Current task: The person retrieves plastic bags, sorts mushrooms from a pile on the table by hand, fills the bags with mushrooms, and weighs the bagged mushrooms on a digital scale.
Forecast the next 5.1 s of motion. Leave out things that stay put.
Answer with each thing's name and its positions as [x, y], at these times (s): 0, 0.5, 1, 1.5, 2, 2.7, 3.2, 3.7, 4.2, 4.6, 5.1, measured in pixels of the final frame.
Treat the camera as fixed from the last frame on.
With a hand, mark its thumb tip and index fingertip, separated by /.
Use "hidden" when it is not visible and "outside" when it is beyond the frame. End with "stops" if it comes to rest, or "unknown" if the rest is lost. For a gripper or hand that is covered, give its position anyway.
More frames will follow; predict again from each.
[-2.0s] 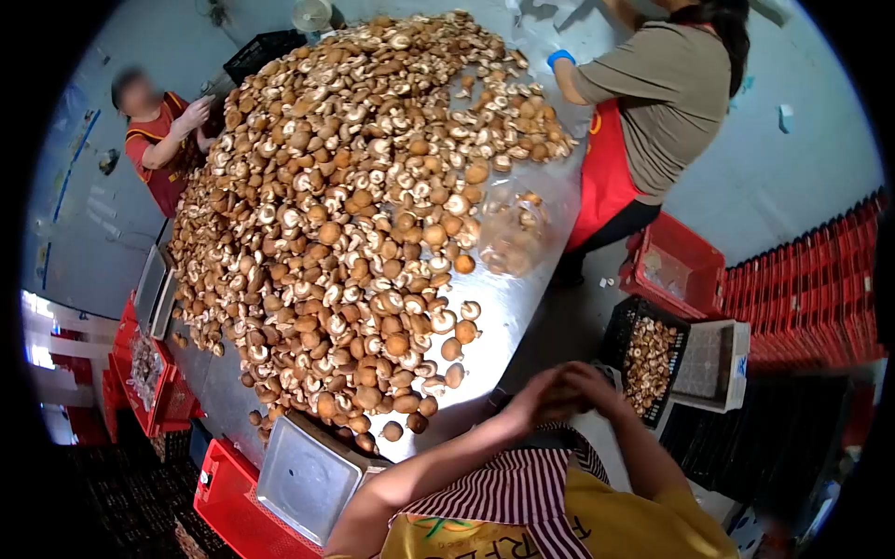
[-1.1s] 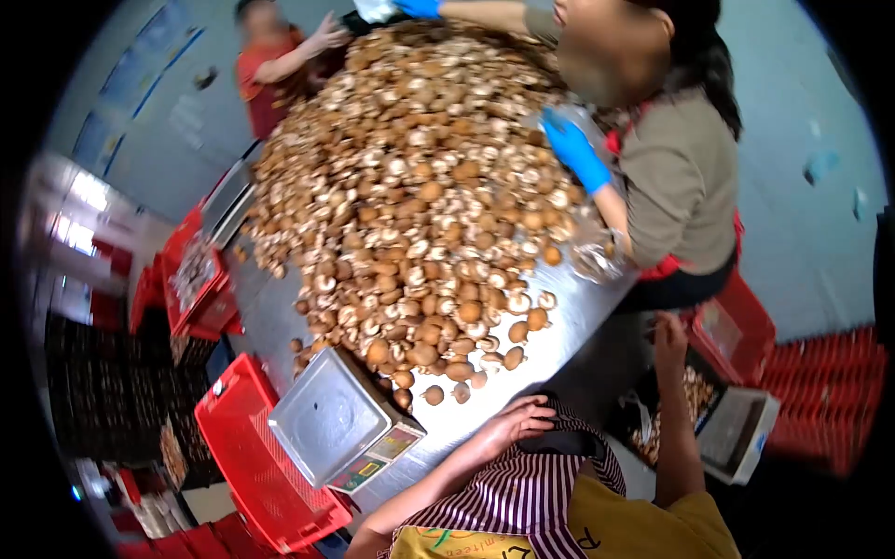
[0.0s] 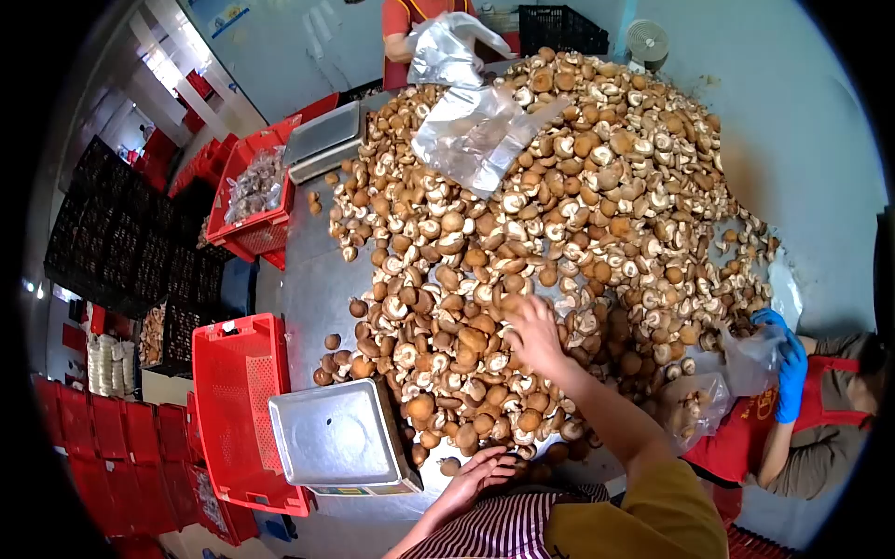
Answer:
left hand: [493, 460]/[504, 450] [487, 450]/[498, 439] [503, 436]/[515, 424] [499, 426]/[511, 414] [495, 425]/[506, 414] [496, 443]/[507, 432] [478, 450]/[488, 442] [481, 463]/[492, 453] [466, 475]/[476, 466] [475, 466]/[483, 456] [493, 448]/[501, 439]
right hand: [511, 331]/[506, 311] [537, 265]/[538, 255] [490, 331]/[478, 318] [486, 260]/[492, 240] [489, 311]/[483, 305] [531, 339]/[529, 325] [514, 348]/[522, 344] [661, 318]/[664, 310] [668, 289]/[674, 282] [574, 283]/[581, 266] [560, 259]/[563, 249]

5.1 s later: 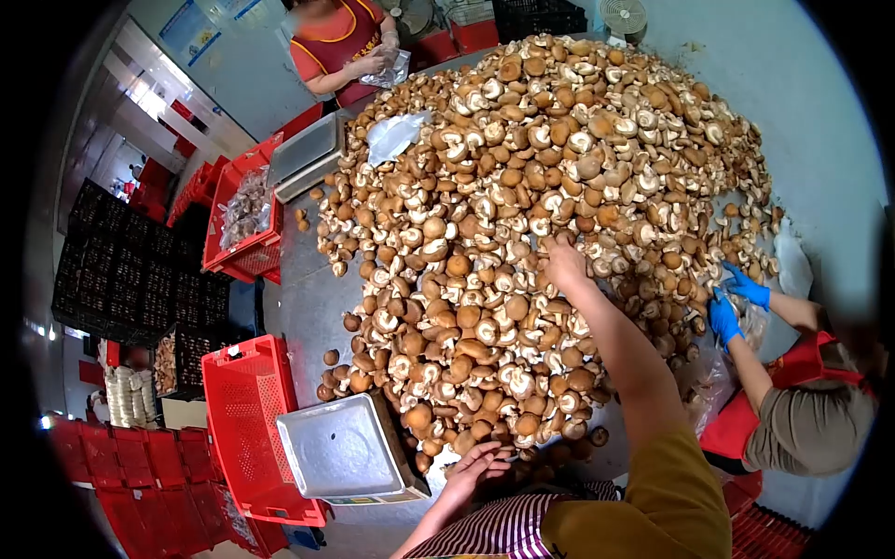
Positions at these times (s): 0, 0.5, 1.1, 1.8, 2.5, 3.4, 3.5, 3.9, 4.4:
handful of brown mushrooms: hidden [518, 375] [506, 458] [512, 473] [498, 486] [503, 490] [500, 490] [508, 493] [501, 482]
left hand: [488, 456]/[498, 445] [483, 406]/[514, 406] [501, 440]/[519, 425] [510, 452]/[521, 464] [506, 473]/[518, 464] [510, 480]/[523, 461] [505, 480]/[517, 461] [514, 482]/[526, 464] [489, 462]/[522, 455]
right hand: [546, 256]/[549, 245] [527, 358]/[522, 348] [568, 319]/[564, 310] [589, 280]/[589, 278] [515, 420]/[513, 400] [569, 351]/[577, 331] [575, 359]/[581, 342] [562, 386]/[565, 363] [526, 391]/[537, 353]

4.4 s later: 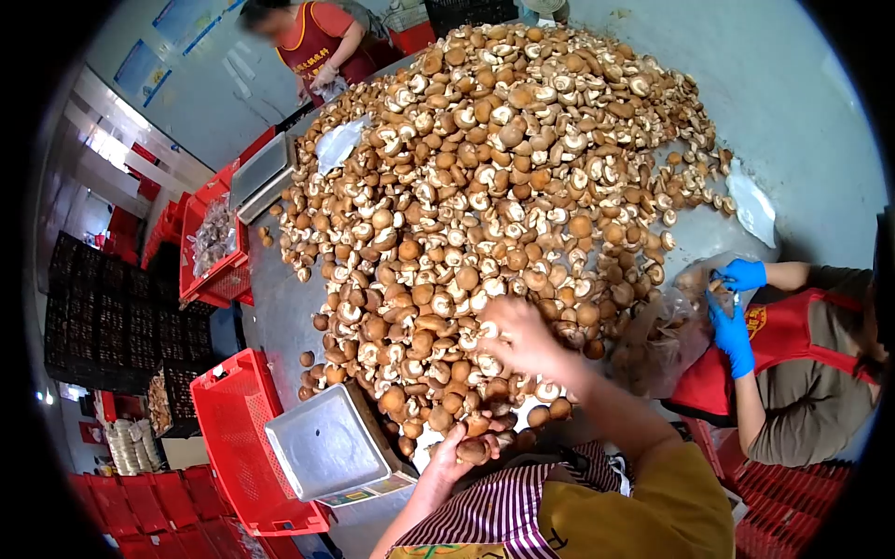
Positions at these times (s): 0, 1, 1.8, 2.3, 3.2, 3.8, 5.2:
handful of brown mushrooms: [474, 444] [480, 445] [474, 437] [468, 450] [469, 441] [475, 443] [477, 422]
left hand: [457, 424]/[492, 416] [474, 426]/[492, 410] [462, 421]/[482, 405] [455, 436]/[476, 425] [457, 427]/[481, 415] [463, 433]/[485, 421] [471, 414]/[491, 404]
right hand: [479, 348]/[487, 313] [528, 230]/[527, 227] [479, 405]/[477, 397] [484, 301]/[482, 288] [558, 136]/[556, 108] [513, 314]/[488, 296] [467, 210]/[468, 195]

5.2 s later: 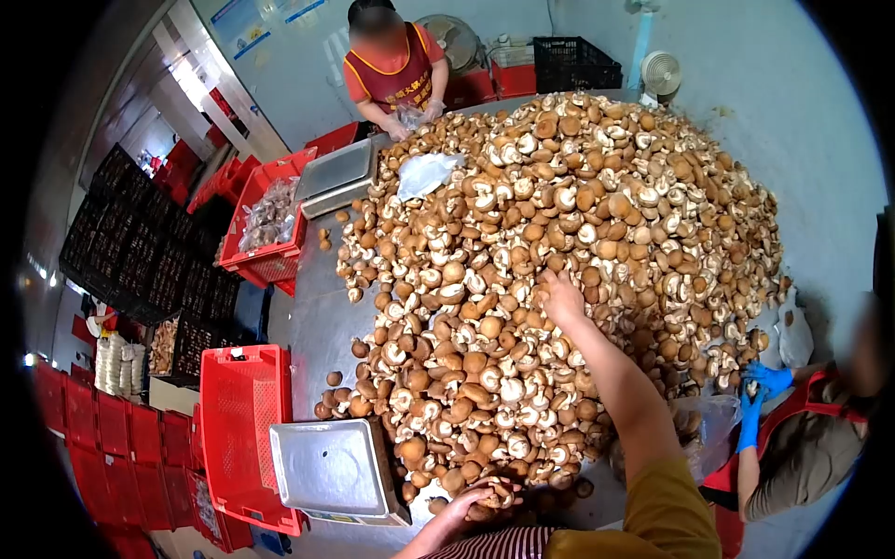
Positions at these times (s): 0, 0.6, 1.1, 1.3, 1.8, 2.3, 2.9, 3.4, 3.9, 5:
handful of brown mushrooms: [491, 498] [487, 496] [493, 492] [487, 495] [487, 499] [473, 500] [476, 498] [458, 547] outside hidden
left hand: [489, 490]/[509, 484] [484, 490]/[501, 485] [495, 484]/[510, 480] [488, 485]/[506, 484] [483, 492]/[504, 486] [473, 490]/[491, 485] [471, 492]/[482, 479] [457, 539]/[466, 535] outside outside
right hand: [544, 294]/[548, 277] [517, 273]/[511, 242] [550, 304]/[536, 282] [576, 278]/[575, 257] [575, 342]/[565, 330] [540, 303]/[541, 296] [519, 431]/[516, 439] [465, 533]/[463, 526] outside [570, 509]/[585, 502]

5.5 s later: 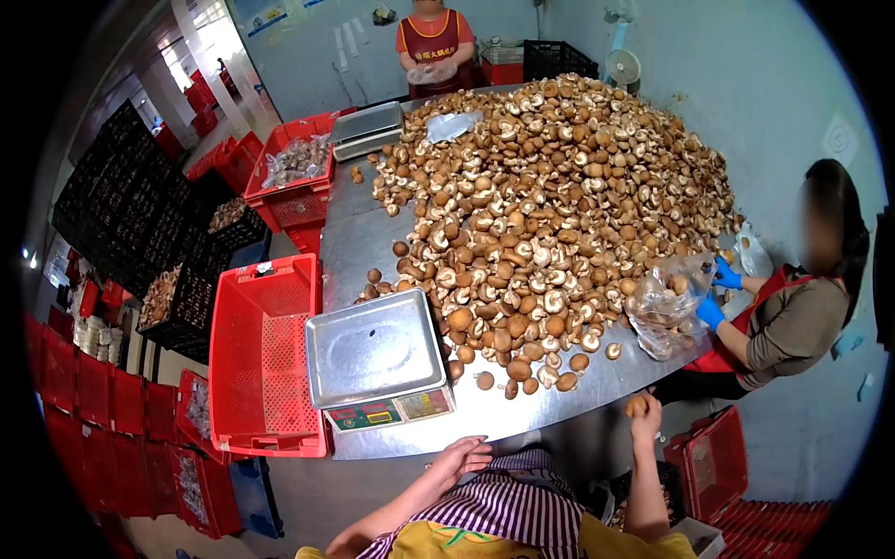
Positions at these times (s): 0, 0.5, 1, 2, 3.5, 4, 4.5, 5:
clear plastic bag of mushrooms: [670, 293] [670, 293] [670, 299] [377, 323] [348, 339] [360, 350] [355, 348] [370, 351]
left hand: [474, 442]/[483, 440] [499, 433]/[507, 433] [478, 416]/[486, 415] [339, 379]/[324, 358] [280, 347]/[284, 351] [299, 381]/[301, 377] [287, 351]/[287, 343] [342, 366]/[339, 353]
right hand: [639, 409]/[645, 398] [672, 470]/[680, 463] [708, 282]/[725, 274] [433, 260]/[427, 253] [373, 317]/[369, 319] [399, 355]/[396, 354] [375, 344]/[373, 342] [343, 343]/[342, 342]

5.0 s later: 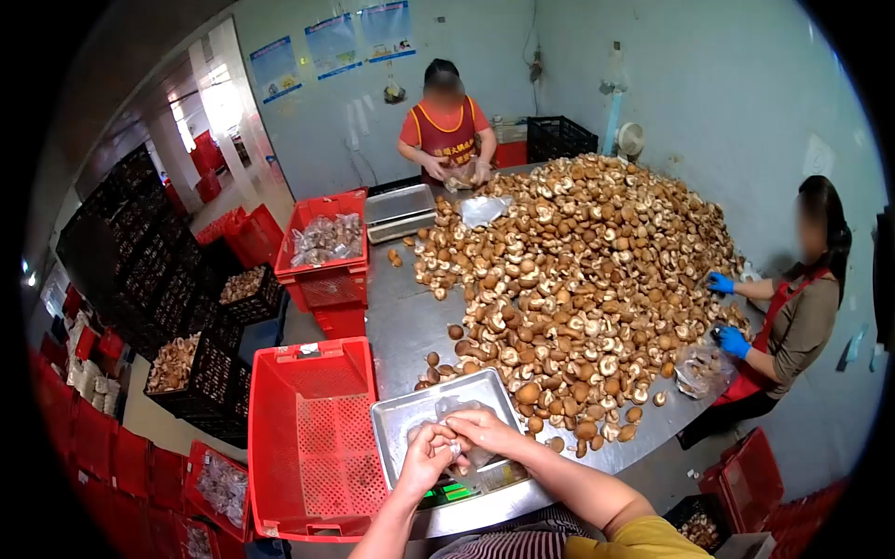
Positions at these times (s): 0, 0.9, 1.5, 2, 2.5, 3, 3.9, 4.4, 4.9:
clear plastic bag of mushrooms: [461, 430] [442, 438] [447, 438] [453, 446] [363, 465] [361, 500] [361, 490] [356, 481] [356, 481]
left hand: [451, 446]/[447, 435] [412, 405]/[419, 406] [411, 392]/[416, 381] [436, 437]/[424, 402] [337, 464]/[338, 456] [354, 490]/[348, 491] [352, 506]/[351, 505] unknown
right hand: [449, 425]/[443, 424] [455, 416]/[451, 420] [457, 459]/[457, 443] [448, 437]/[451, 443] [435, 440]/[424, 431] [542, 438]/[536, 432] [505, 263]/[504, 261] unknown

